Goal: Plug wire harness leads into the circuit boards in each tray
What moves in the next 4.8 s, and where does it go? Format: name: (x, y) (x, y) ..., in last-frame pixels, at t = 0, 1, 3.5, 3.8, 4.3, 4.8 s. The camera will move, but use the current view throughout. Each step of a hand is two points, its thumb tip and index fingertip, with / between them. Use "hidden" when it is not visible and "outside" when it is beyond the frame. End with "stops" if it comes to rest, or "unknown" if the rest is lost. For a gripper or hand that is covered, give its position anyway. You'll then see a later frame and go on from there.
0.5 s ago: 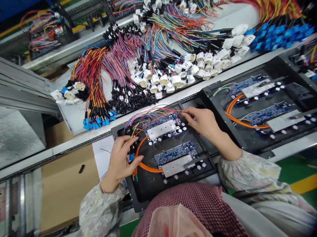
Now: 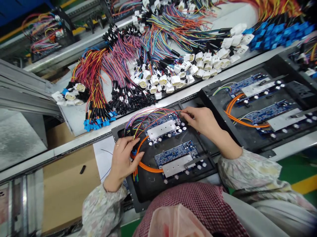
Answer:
black tray with two wired circuit boards: (166, 150) (164, 151) (55, 212) (55, 212) (45, 215) (54, 215)
black tray with two circuit boards and orange leads: (263, 104) (252, 114) (192, 148) (170, 181) stops
black-sleeved harness with white connector: hidden hidden outside (143, 198) (225, 23) hidden
left hand: (142, 151)/(140, 140) (142, 156)/(142, 147) outside/(7, 216) (147, 205)/(152, 189) (102, 162)/(102, 159) (96, 161)/(96, 156)
right hand: (182, 115)/(180, 114) (209, 89)/(210, 82) (164, 188)/(163, 183) (163, 225)/(143, 184) (229, 19)/(212, 32) (147, 129)/(139, 126)

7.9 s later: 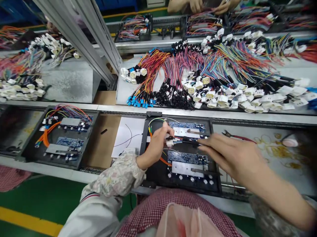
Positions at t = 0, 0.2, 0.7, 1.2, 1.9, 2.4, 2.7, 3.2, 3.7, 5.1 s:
multicolored wire harness with white connectors: (182, 140) (180, 146) (172, 132) (168, 124) (165, 122) (162, 119) (162, 120) (163, 120) stops
left hand: (168, 123)/(174, 140) (166, 125)/(173, 137) (175, 129)/(177, 129) (170, 120)/(171, 120) (166, 118)/(168, 117) (163, 116)/(164, 116) (163, 116)/(164, 116) (164, 115)/(166, 115) (168, 116)/(170, 114) (167, 116)/(168, 115)
right hand: (198, 150)/(193, 143) (200, 147)/(196, 148) (191, 136)/(189, 140) (188, 134)/(193, 142) (190, 121)/(188, 122) (177, 121)/(175, 124) (174, 121)/(172, 123) (180, 128)/(181, 133) (196, 123)/(195, 125) (193, 124)/(192, 123)

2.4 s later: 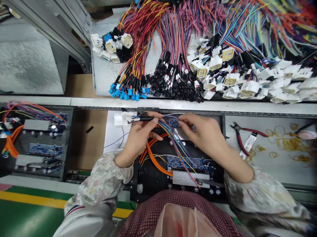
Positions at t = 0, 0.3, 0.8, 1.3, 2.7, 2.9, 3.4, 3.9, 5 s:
left hand: (160, 119)/(162, 117) (160, 119)/(162, 117) (162, 119)/(164, 115) (168, 119)/(170, 113) (166, 120)/(168, 115) (164, 119)/(166, 116) (167, 120)/(168, 116) (164, 119)/(166, 116) (164, 119)/(166, 116)
right hand: (179, 123)/(176, 124) (175, 121)/(171, 120) (184, 134)/(185, 138) (205, 122)/(201, 122) (201, 125)/(198, 121) (197, 136)/(197, 135) (193, 122)/(189, 122) (198, 133)/(197, 135) (187, 130)/(188, 128)

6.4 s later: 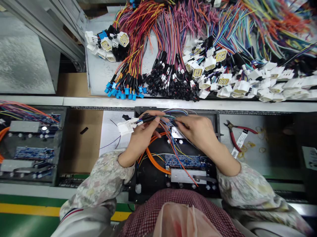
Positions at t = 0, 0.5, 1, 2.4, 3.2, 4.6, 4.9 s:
right hand: (178, 122)/(175, 122) (189, 133)/(190, 135) (192, 120)/(188, 120) (203, 118)/(199, 119) (198, 125)/(197, 120) (181, 129)/(180, 131) (179, 122)/(175, 122)

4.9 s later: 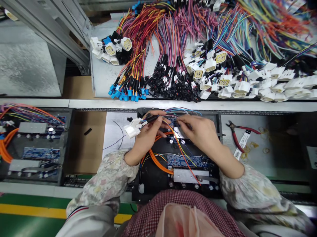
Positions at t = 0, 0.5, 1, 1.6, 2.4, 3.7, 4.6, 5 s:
multicolored wire harness with white connectors: (161, 117) (161, 117) (162, 116) (163, 117) (164, 116) (166, 113) (166, 110) (164, 110)
left hand: (164, 116)/(165, 115) (164, 116)/(165, 115) (164, 116)/(165, 115) (168, 118)/(166, 114) (167, 117)/(165, 114) (166, 117)/(168, 111) (155, 118)/(167, 111) (161, 128)/(167, 113)
right hand: (181, 122)/(177, 122) (180, 122)/(176, 122) (180, 123)/(175, 122) (207, 127)/(209, 131) (199, 141)/(201, 142) (226, 127)/(230, 136) (217, 123)/(215, 123) (184, 66)/(177, 71)

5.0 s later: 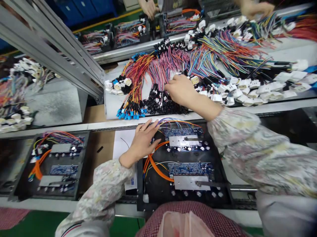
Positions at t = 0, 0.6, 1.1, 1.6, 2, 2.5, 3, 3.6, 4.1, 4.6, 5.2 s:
pink wire harness with black connectors: (167, 89) (170, 83) (182, 130) (166, 140) (159, 136) (155, 134) (154, 132) (156, 131) (154, 130) (154, 133) (154, 130)
left hand: (159, 139)/(162, 126) (136, 132)/(149, 120) (166, 141)/(176, 127) (173, 143)/(175, 141) (161, 136)/(163, 136) (159, 132)/(163, 130) (158, 129)/(162, 128) (158, 129)/(163, 127) (158, 128)/(162, 130) (159, 127)/(164, 126) (158, 127)/(162, 126)
right hand: (169, 90)/(166, 94) (178, 80)/(171, 83) (192, 144)/(190, 146) (184, 149)/(184, 153) (188, 137)/(193, 141) (182, 131)/(180, 131) (180, 136)/(181, 133) (176, 132)/(175, 132) (185, 132)/(189, 136) (184, 133)/(184, 135) (178, 133)/(178, 134)

